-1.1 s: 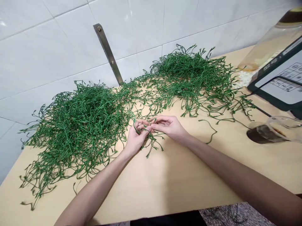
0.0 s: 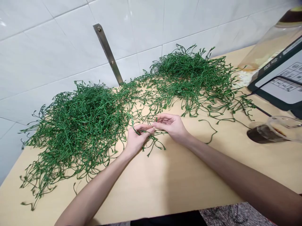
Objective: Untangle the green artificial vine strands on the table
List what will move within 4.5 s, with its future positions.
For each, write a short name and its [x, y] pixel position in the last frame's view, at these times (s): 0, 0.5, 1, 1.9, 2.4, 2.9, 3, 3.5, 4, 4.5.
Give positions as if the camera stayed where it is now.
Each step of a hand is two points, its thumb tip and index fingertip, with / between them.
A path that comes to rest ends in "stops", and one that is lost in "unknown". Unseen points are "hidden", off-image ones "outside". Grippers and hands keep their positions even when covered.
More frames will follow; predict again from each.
left hand: [155, 128]/[151, 129] [157, 128]/[153, 131] [160, 134]/[153, 131] [153, 125]/[150, 124] [147, 122]/[146, 123] [151, 127]/[145, 121] [151, 126]/[144, 121] [153, 126]/[149, 124] [149, 124]/[143, 121] [146, 131]/[148, 121]
right hand: [152, 126]/[155, 121] [152, 128]/[152, 121] [151, 129]/[155, 120] [152, 124]/[156, 114] [148, 132]/[152, 132] [152, 123]/[156, 121] [153, 124]/[155, 120] [156, 122]/[152, 118] [148, 129]/[151, 123] [153, 122]/[159, 115]

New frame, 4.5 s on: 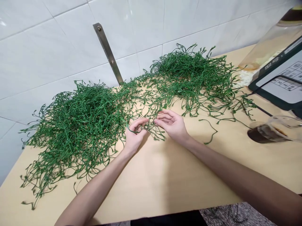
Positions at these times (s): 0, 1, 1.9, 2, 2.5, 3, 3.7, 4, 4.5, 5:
left hand: [146, 130]/[148, 121] [156, 129]/[151, 129] [149, 124]/[148, 126] [151, 126]/[150, 127] [156, 129]/[152, 129] [154, 127]/[152, 129] [153, 126]/[148, 127] [154, 128]/[148, 127] [157, 130]/[152, 127] [157, 129]/[147, 130]
right hand: [153, 122]/[159, 114] [152, 126]/[155, 119] [152, 123]/[154, 121] [152, 123]/[154, 120] [150, 125]/[158, 125] [151, 128]/[152, 122] [151, 130]/[152, 119] [152, 129]/[150, 124] [151, 126]/[156, 128] [151, 130]/[154, 126]

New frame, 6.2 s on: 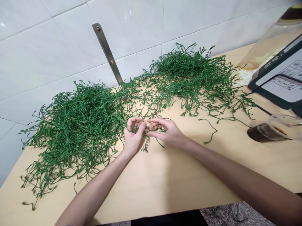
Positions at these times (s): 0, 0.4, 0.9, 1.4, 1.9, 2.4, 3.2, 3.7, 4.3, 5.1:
left hand: [145, 122]/[141, 121] [155, 129]/[147, 125] [155, 129]/[149, 126] [156, 128]/[148, 127] [159, 131]/[149, 124] [157, 129]/[146, 126] [160, 135]/[150, 125] [158, 129]/[150, 126] [158, 132]/[154, 130] [158, 130]/[150, 122]
right hand: [147, 134]/[145, 123] [151, 125]/[152, 122] [150, 127]/[153, 125] [151, 129]/[151, 123] [150, 128]/[156, 123] [150, 132]/[154, 123] [151, 130]/[154, 123] [150, 131]/[152, 124] [152, 128]/[156, 118] [150, 127]/[154, 119]

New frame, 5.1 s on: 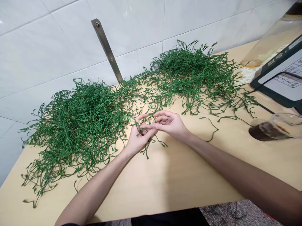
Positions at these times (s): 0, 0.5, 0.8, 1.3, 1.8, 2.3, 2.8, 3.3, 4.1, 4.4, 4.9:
small tangled bunch of green artificial vine strands: [149, 132] [149, 130] [147, 127] [148, 129] [148, 129] [148, 129] stops
left hand: [159, 129]/[150, 120] [139, 116]/[135, 114] [133, 114]/[133, 113] [155, 128]/[147, 121] [149, 123]/[142, 119] [149, 124]/[140, 117] [154, 128]/[148, 119] [156, 129]/[150, 126] [155, 127]/[150, 127] [155, 128]/[150, 127] [157, 129]/[145, 130]
right hand: [151, 126]/[154, 117] [153, 118]/[154, 124] [150, 125]/[152, 123] [152, 125]/[155, 119] [151, 129]/[149, 131] [150, 128]/[149, 129] [151, 126]/[153, 121] [150, 129]/[156, 122] [151, 128]/[153, 123] [150, 129]/[153, 125] [152, 126]/[159, 122]

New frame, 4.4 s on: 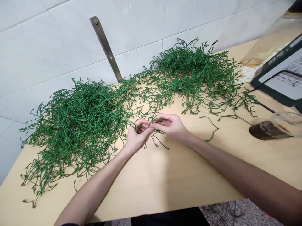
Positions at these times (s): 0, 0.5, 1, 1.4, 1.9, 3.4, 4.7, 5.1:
left hand: [155, 128]/[150, 126] [157, 128]/[145, 129] [156, 126]/[144, 131] [155, 125]/[144, 130] [157, 128]/[144, 130] [156, 125]/[145, 128] [144, 130]/[146, 122] [151, 123]/[148, 122]
right hand: [150, 128]/[152, 124] [152, 126]/[159, 121] [152, 123]/[157, 119] [152, 125]/[159, 115] [151, 125]/[162, 118] [150, 128]/[159, 119] [152, 123]/[154, 120] [152, 124]/[153, 125]

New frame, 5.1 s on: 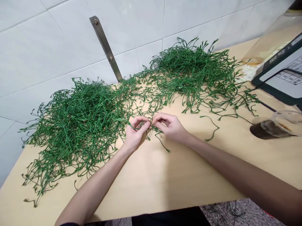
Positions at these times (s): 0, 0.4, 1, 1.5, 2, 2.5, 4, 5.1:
left hand: [151, 123]/[148, 122] [150, 121]/[144, 118] [157, 130]/[153, 123] [154, 126]/[147, 120] [155, 127]/[148, 121] [156, 128]/[145, 118] [158, 129]/[146, 121] [161, 130]/[145, 131]
right hand: [152, 123]/[154, 125] [150, 128]/[151, 126] [150, 129]/[154, 120] [150, 128]/[150, 120] [154, 130]/[152, 121] [150, 128]/[150, 125] [152, 126]/[160, 121] [153, 125]/[158, 117]

